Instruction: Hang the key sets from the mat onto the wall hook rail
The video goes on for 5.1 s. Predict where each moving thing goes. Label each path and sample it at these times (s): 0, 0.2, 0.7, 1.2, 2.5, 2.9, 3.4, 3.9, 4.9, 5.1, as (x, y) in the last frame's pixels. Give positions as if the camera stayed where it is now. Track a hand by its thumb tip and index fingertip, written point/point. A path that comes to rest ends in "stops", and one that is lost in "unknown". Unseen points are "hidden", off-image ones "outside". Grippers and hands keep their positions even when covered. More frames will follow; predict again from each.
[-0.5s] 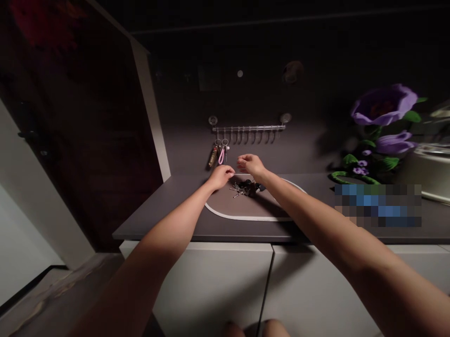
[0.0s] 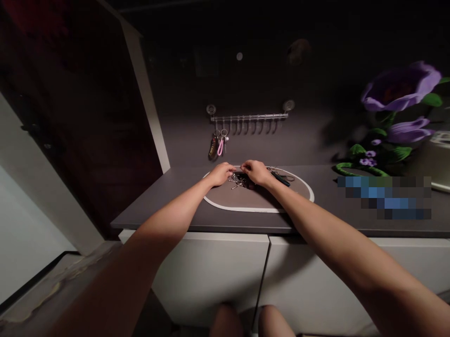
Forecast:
small key on a ring: hidden hidden (235, 174) (235, 167) (232, 137) (231, 137) (230, 139) (228, 143) stops
left hand: (231, 173)/(236, 171) (233, 174)/(237, 174) (233, 171)/(233, 172) (235, 161)/(233, 162) (229, 159)/(231, 160) (228, 159)/(231, 160) (227, 160)/(229, 161) (233, 162)/(234, 162) (244, 179)/(243, 184) (244, 176)/(242, 179)
right hand: (243, 169)/(241, 170) (241, 171)/(239, 171) (239, 172)/(237, 172) (238, 164)/(236, 165) (236, 130)/(237, 131) (233, 129)/(233, 128) (233, 135)/(233, 134) (240, 142)/(240, 143) (248, 173)/(245, 174) (248, 173)/(244, 174)

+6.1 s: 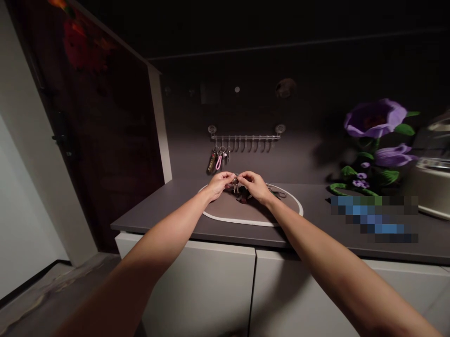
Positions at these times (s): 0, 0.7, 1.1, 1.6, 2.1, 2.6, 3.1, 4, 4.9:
silver key set: (236, 183) (237, 176) (238, 157) (232, 153) (232, 155) stops
left hand: (236, 175)/(235, 177) (230, 175)/(230, 181) (230, 175)/(230, 182) (230, 176)/(230, 182) (230, 176)/(230, 182) (229, 176)/(229, 182) (231, 180)/(233, 182) (230, 189)/(231, 190) (232, 177)/(233, 180)
right hand: (238, 178)/(239, 179) (239, 169)/(241, 171) (238, 149)/(238, 150) (236, 147)/(235, 147) (235, 150)/(235, 150) (237, 152)/(236, 151) (238, 156)/(239, 156) (241, 185)/(238, 186) (237, 180)/(236, 182)

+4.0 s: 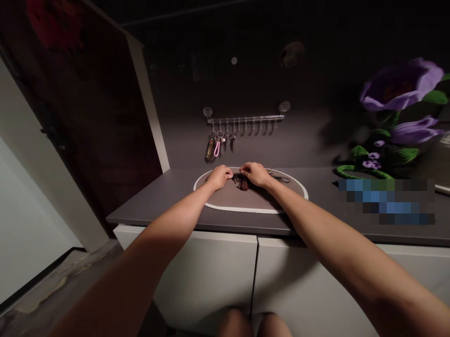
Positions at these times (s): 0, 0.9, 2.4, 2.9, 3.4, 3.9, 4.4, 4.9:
small dark-headed key set: (236, 177) (234, 171) (244, 138) (240, 135) (238, 139) stops
left hand: (231, 176)/(232, 177) (232, 164)/(233, 166) (231, 164)/(234, 169) (231, 164)/(234, 169) (229, 164)/(233, 168) (227, 166)/(232, 169) (233, 168)/(236, 166) (240, 168)/(239, 170)
right hand: (242, 172)/(239, 173) (238, 167)/(236, 169) (245, 130)/(247, 134) (242, 129)/(241, 129) (242, 133)/(240, 133) (243, 134)/(243, 135) (248, 154)/(247, 153) (249, 166)/(245, 163)

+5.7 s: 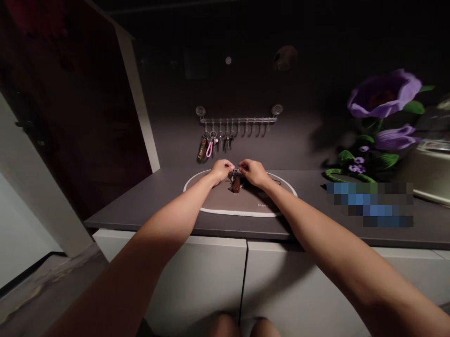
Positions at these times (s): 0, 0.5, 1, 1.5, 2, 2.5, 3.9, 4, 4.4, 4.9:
black-headed key set: (236, 172) (236, 167) (236, 166) (241, 161) (242, 143) hidden (239, 141) stops
left hand: (234, 168)/(235, 169) (234, 161)/(234, 161) (238, 157)/(236, 159) (235, 155)/(236, 157) (233, 160)/(236, 163) (232, 160)/(236, 162) (234, 162)/(237, 164) (234, 162)/(238, 164) (237, 163)/(240, 166) (236, 166)/(239, 168)
right hand: (241, 169)/(238, 166) (240, 162)/(237, 163) (239, 161)/(239, 162) (243, 155)/(244, 158) (245, 135)/(246, 138) unknown

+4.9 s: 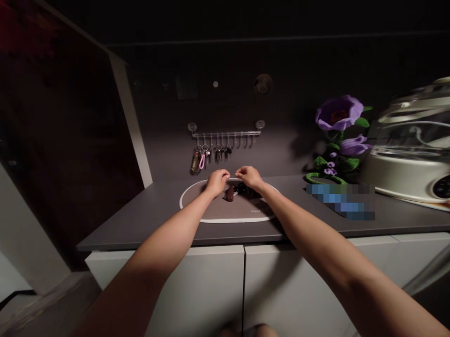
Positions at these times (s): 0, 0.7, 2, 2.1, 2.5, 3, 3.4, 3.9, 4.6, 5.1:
long key set with metal clip: hidden (232, 182) (229, 175) (229, 175) (230, 173) (232, 170) (237, 160) (236, 154) (235, 157) (236, 157)
left hand: (228, 176)/(231, 177) (227, 178)/(230, 179) (227, 167)/(227, 168) (227, 165)/(227, 167) (229, 164)/(227, 164) (228, 164)/(228, 162) (226, 165)/(227, 165) (228, 167)/(230, 168) stops
right hand: (235, 174)/(235, 175) (234, 181)/(235, 182) (231, 170)/(232, 170) (231, 170)/(232, 170) (231, 168)/(232, 168) (235, 163)/(237, 164) (238, 149)/(241, 152) (238, 144)/(239, 145) (238, 147)/(238, 147) (238, 150)/(239, 150)

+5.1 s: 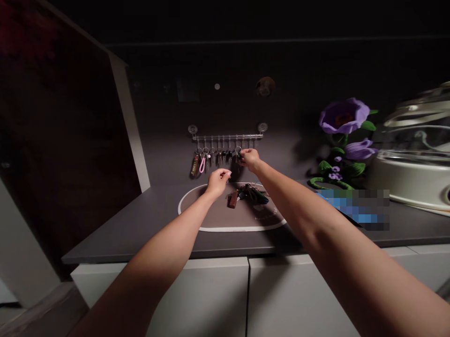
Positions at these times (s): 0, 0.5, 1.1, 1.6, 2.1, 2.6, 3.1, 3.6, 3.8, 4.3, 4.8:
key set with brown fob: (233, 198) (233, 198) (233, 198) (233, 198) (234, 200) (233, 201) (230, 193) (231, 185) (230, 185) (233, 185) (239, 184)
left hand: (231, 173)/(232, 174) (234, 176)/(234, 177) (234, 177)/(236, 178) (238, 181)/(240, 182) (239, 193)/(237, 199) (238, 196)/(237, 201) (232, 182)/(233, 182) (229, 173)/(229, 174) (229, 172)/(231, 173) (232, 177)/(233, 177) (243, 178)/(240, 175)
right hand: (240, 154)/(241, 153) (240, 155)/(243, 154) (243, 159)/(246, 159) (244, 176)/(245, 178) (247, 184)/(245, 186) (246, 184)/(244, 185) (245, 182)/(242, 182) (241, 182)/(240, 180) (242, 180)/(241, 180) (245, 174)/(245, 176) (245, 173)/(245, 175)

